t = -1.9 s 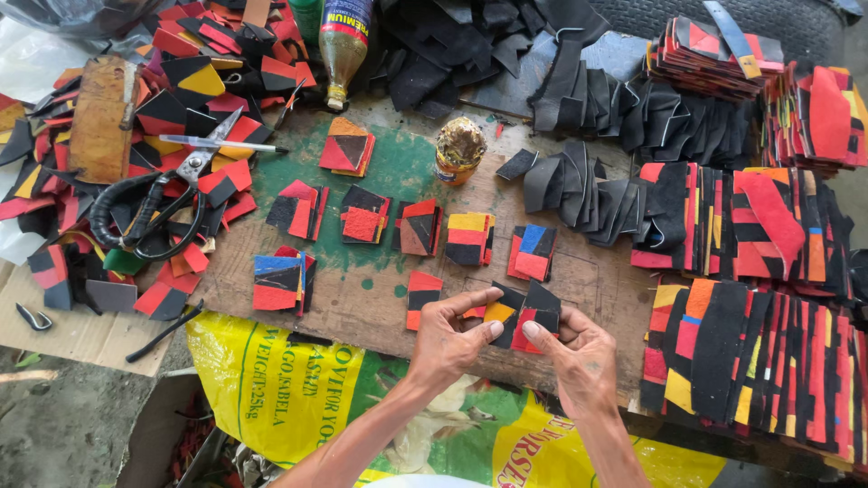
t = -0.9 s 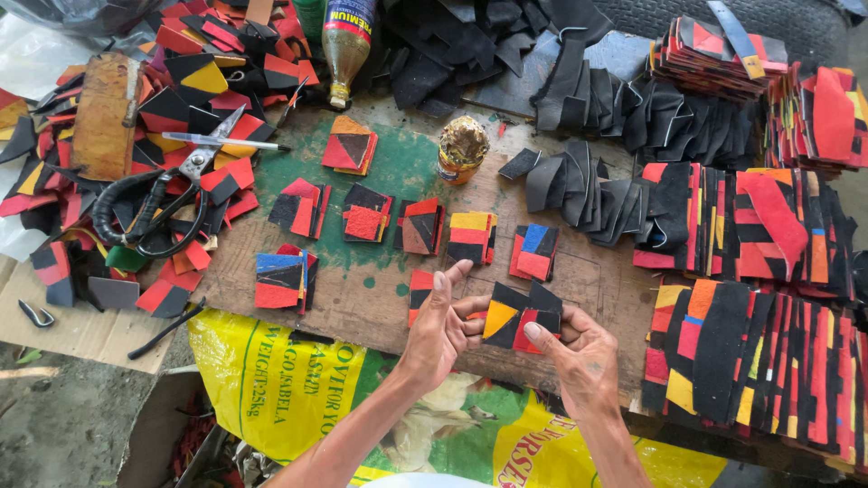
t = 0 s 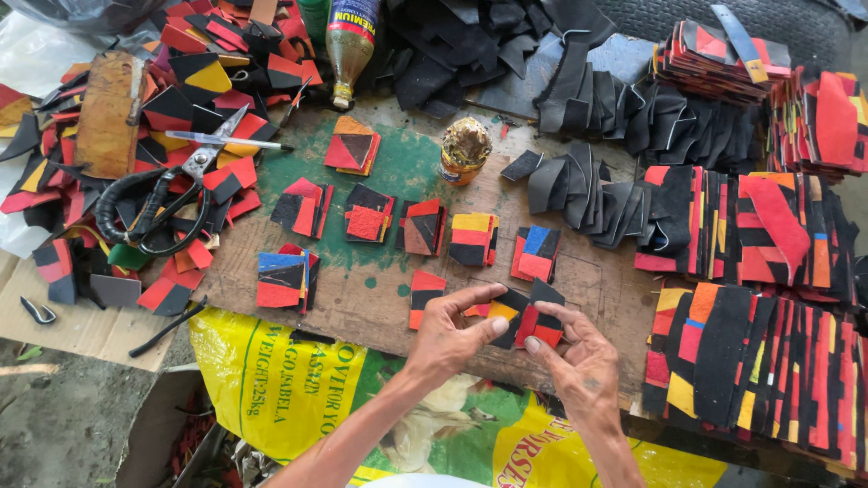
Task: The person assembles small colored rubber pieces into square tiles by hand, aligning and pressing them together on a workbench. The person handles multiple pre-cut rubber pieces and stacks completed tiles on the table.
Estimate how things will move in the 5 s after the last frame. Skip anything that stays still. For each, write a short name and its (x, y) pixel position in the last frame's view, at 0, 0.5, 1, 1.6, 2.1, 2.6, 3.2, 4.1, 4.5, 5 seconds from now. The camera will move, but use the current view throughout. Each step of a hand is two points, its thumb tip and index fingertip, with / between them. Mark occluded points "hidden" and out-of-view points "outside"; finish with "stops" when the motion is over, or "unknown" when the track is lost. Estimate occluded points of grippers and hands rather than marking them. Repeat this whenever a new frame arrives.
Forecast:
left hand: (504, 326)/(503, 290) (499, 327)/(501, 288) (499, 326)/(500, 286) (498, 328)/(504, 288) (500, 335)/(500, 286) (503, 335)/(503, 288) (485, 293)/(500, 287) (506, 331)/(503, 286) stops

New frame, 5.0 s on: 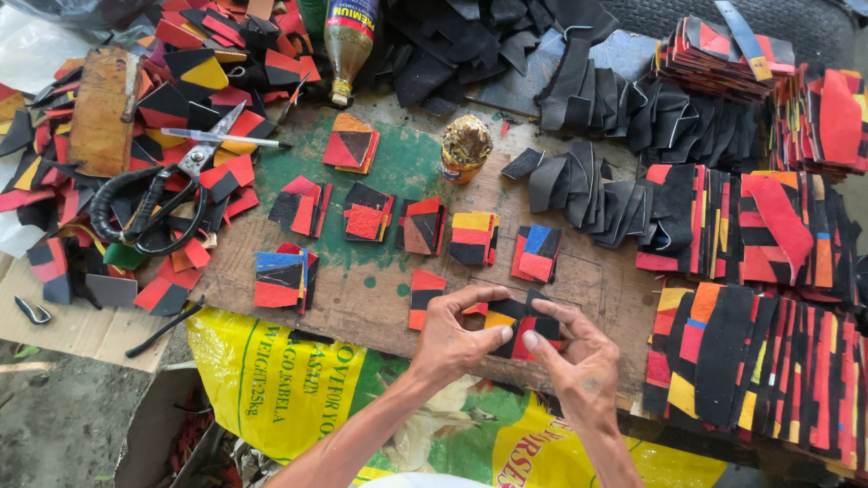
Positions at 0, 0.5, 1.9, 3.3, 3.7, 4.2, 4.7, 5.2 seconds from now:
left hand: (506, 334)/(507, 295) (512, 322)/(509, 299) (512, 315)/(506, 300) (506, 323)/(504, 292) (510, 326)/(507, 299) (515, 328)/(499, 287) (484, 294)/(494, 285) (501, 317)/(499, 287)
right hand: (528, 340)/(537, 305) (529, 334)/(539, 308) (530, 329)/(544, 303) (524, 331)/(546, 285) (519, 332)/(541, 289) (528, 333)/(553, 293) (536, 321)/(566, 287) (528, 324)/(553, 285)

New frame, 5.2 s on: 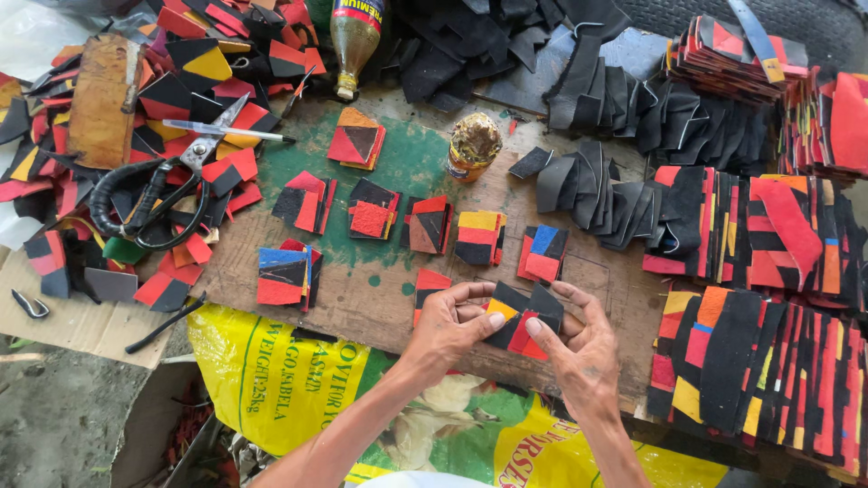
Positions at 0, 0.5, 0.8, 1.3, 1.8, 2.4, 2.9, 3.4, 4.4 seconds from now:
black, yellow and red patchwork rubber piece: (522, 320) (533, 332) (570, 337) (565, 337) (562, 330) (552, 330) stops
left hand: (503, 316)/(501, 286) (518, 357)/(507, 300) (432, 282)/(421, 262) (503, 323)/(497, 302) (500, 324)/(505, 299) (499, 325)/(506, 298) (501, 327)/(507, 300) (501, 327)/(506, 301) (500, 326)/(495, 282)
right hand: (531, 324)/(556, 285) (535, 340)/(557, 305) (567, 338)/(576, 309) (567, 332)/(565, 321) (548, 338)/(552, 322) (570, 318)/(546, 317) (558, 323)/(542, 318) (550, 328)/(542, 319) (535, 337)/(536, 325)

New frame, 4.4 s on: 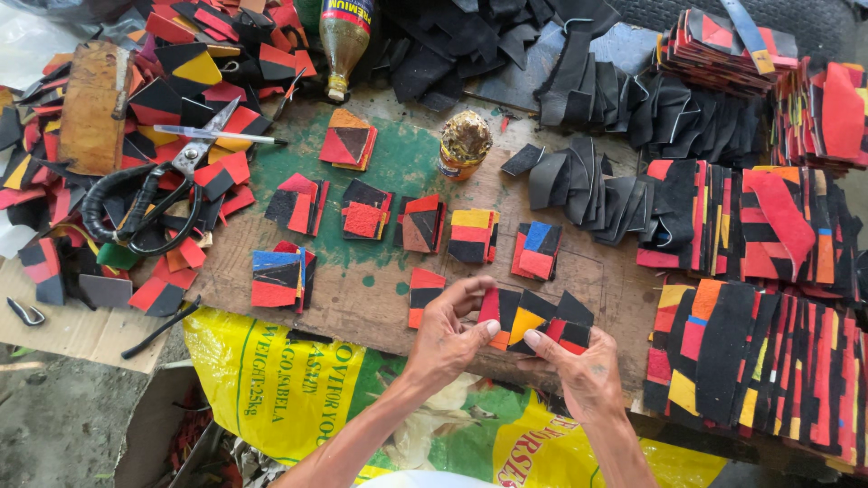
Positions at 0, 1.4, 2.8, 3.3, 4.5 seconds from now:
black, yellow and red patchwork rubber piece: (551, 324) (549, 329) (531, 342) (528, 344) (549, 323)
small red and black rubber tile: (498, 317) (474, 310) hidden hidden (475, 302)
left hand: (498, 325)/(493, 281) (473, 317)/(482, 292) (523, 320)/(516, 293) (521, 321)/(515, 295) (482, 314)/(472, 281)
right hand: (534, 336)/(535, 323) (573, 324)/(557, 317) (559, 329)/(548, 322) (560, 329)/(551, 324) (548, 327)/(548, 306)

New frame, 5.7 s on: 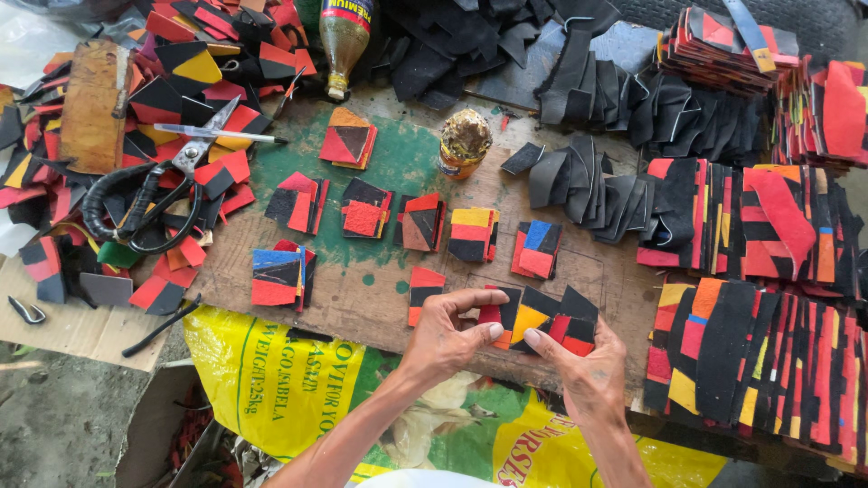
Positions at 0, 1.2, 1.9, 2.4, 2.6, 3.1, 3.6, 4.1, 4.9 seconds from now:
right hand: (530, 333)/(547, 302) (523, 336)/(546, 309) (518, 337)/(547, 306) (521, 339)/(550, 300) (524, 339)/(550, 300) (522, 340)/(546, 299) (522, 341)/(545, 301) (519, 337)/(549, 303) (517, 333)/(528, 311)

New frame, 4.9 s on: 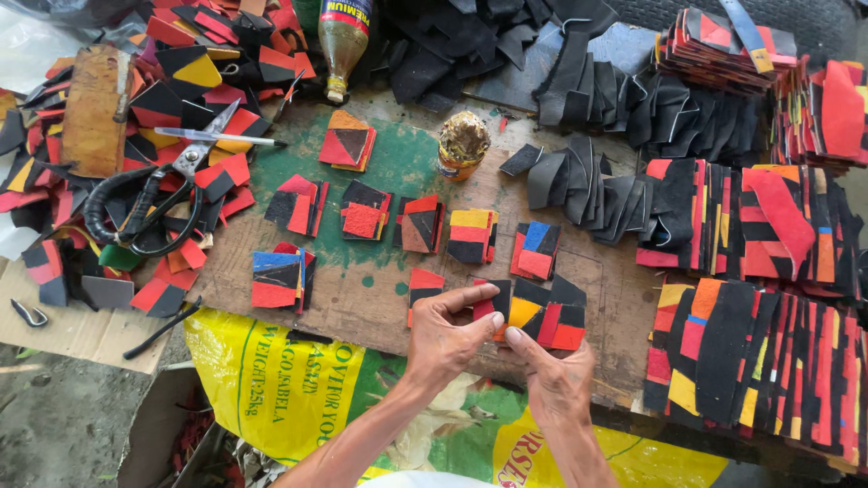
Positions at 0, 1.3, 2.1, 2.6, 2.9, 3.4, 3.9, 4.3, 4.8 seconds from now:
right hand: (514, 333)/(525, 310) (520, 333)/(530, 312) (517, 334)/(530, 318) (549, 333)/(563, 303) (577, 325)/(612, 282) (526, 323)/(536, 297) stops

